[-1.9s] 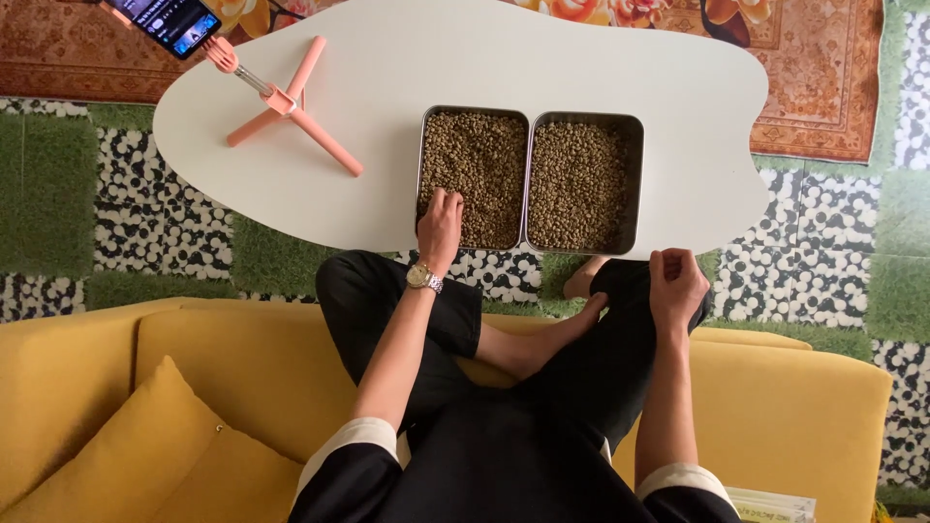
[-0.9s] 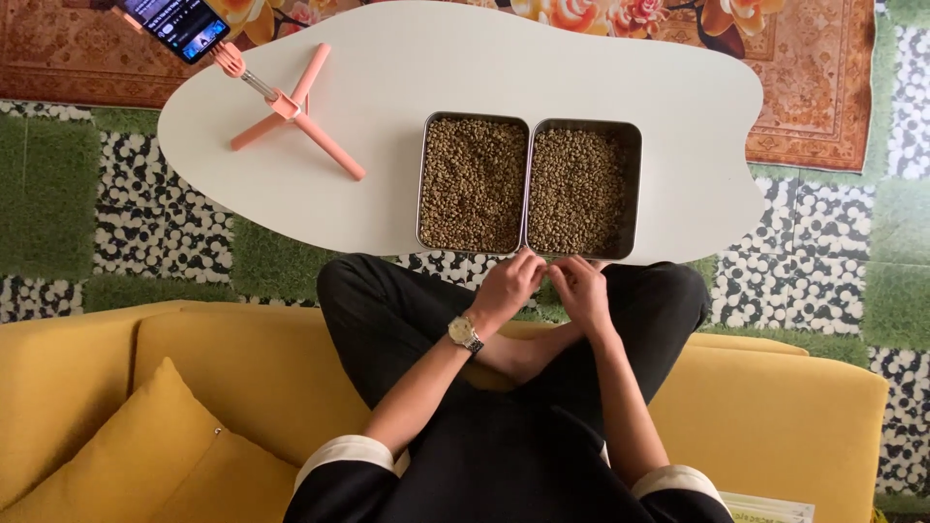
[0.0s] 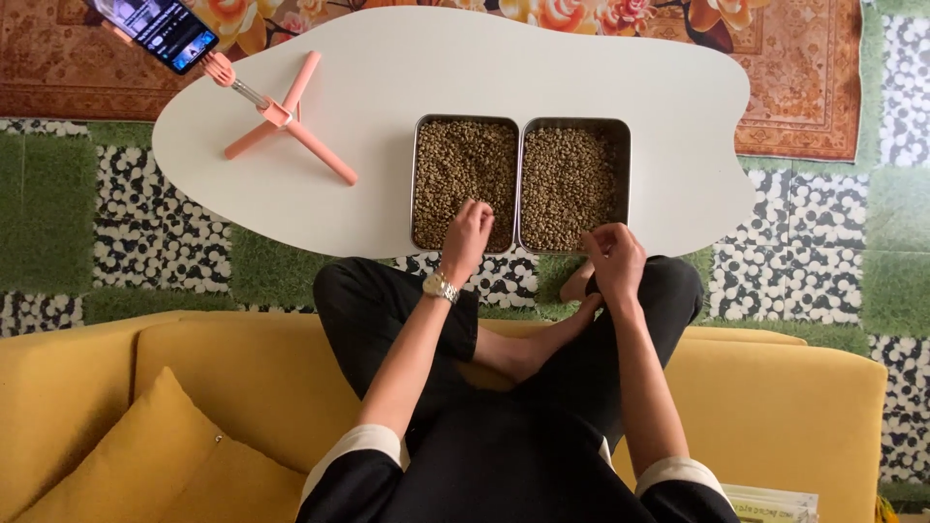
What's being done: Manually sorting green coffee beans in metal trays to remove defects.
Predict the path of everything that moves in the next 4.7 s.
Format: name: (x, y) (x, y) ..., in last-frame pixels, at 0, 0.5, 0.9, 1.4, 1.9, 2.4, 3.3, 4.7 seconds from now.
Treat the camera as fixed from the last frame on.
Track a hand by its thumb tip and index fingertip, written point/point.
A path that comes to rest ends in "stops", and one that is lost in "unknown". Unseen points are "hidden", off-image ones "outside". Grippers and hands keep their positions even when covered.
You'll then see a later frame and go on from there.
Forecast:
green coffee bean: hidden (492, 205) (489, 218) (548, 269) (546, 269) hidden hidden hidden
green coffee bean: hidden hidden hidden hidden hidden (470, 235) (513, 257) hidden
left hand: (491, 217)/(490, 215) (496, 213)/(492, 208) (496, 223)/(494, 224) (542, 272)/(542, 268) (551, 282)/(552, 276) (479, 245)/(470, 244) (514, 255)/(505, 258) (472, 220)/(469, 214)
right hand: (585, 237)/(595, 237) (636, 265)/(646, 265) (622, 270)/(633, 271) (553, 276)/(553, 276) (551, 276)/(551, 275) (580, 247)/(586, 241) (521, 262)/(522, 258) (618, 257)/(622, 254)

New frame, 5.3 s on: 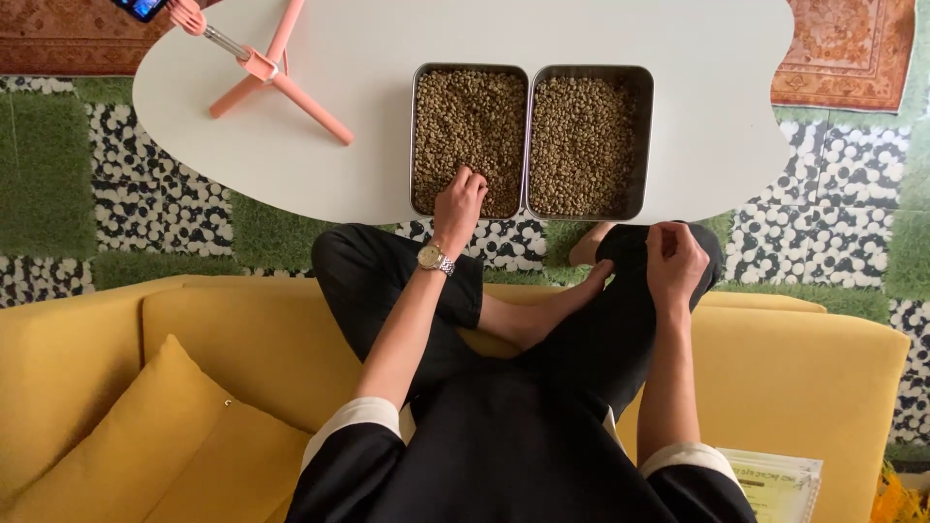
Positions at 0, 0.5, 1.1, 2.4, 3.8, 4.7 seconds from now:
green coffee bean: hidden (478, 185) (529, 230) (517, 242) hidden hidden
left hand: (484, 186)/(480, 187) (483, 186)/(480, 190) (528, 241)/(529, 244) (516, 237)/(513, 257) (469, 189)/(468, 185) (528, 257)/(531, 258)
right hand: (654, 229)/(657, 229) (565, 234)/(566, 229) (529, 236)/(535, 237) (516, 251)/(518, 245) (570, 234)/(578, 239) (531, 234)/(498, 240)

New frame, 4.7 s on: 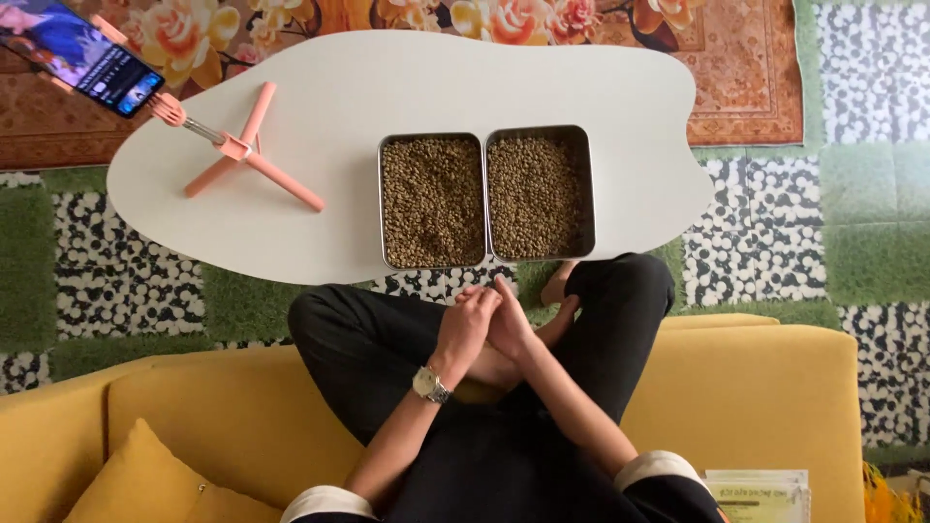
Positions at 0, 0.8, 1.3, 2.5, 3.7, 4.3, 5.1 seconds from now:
left hand: (497, 297)/(499, 298) (510, 310)/(510, 316) (482, 312)/(489, 299) (477, 269)/(481, 263) (472, 218)/(465, 202) (476, 206)/(472, 200) (471, 207)/(470, 209)
right hand: (497, 275)/(466, 284) (525, 251)/(517, 266) (530, 234)/(540, 215) (505, 273)/(512, 269) (619, 260)/(633, 265) stops

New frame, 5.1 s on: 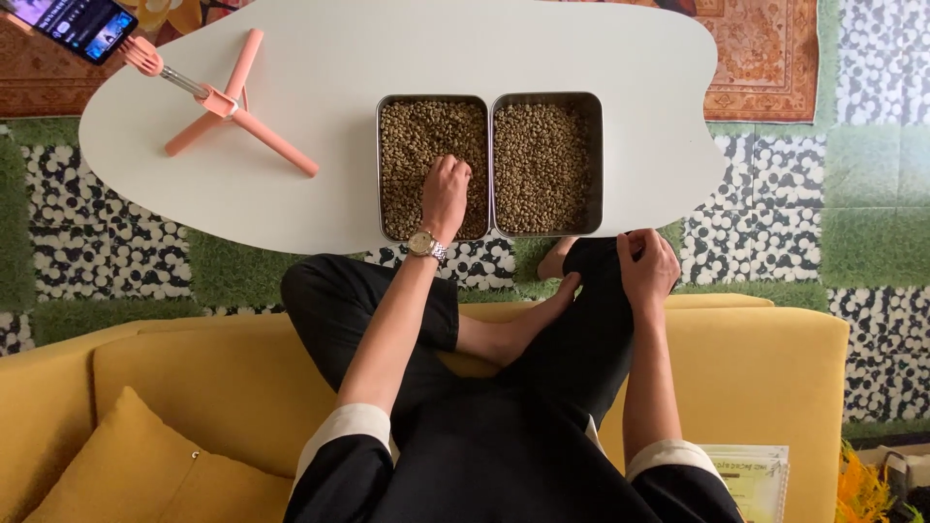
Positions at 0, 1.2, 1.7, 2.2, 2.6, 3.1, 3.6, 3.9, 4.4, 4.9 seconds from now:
green coffee bean: (461, 163) (561, 195) hidden hidden hidden hidden hidden hidden hidden hidden
left hand: (467, 173)/(466, 175) (561, 199)/(559, 194) (477, 193)/(475, 193) (430, 193)/(421, 176) (442, 193)/(440, 164) (452, 200)/(449, 191) (451, 195)/(451, 192) (446, 192)/(449, 187) (451, 197)/(448, 192) (442, 200)/(438, 192)

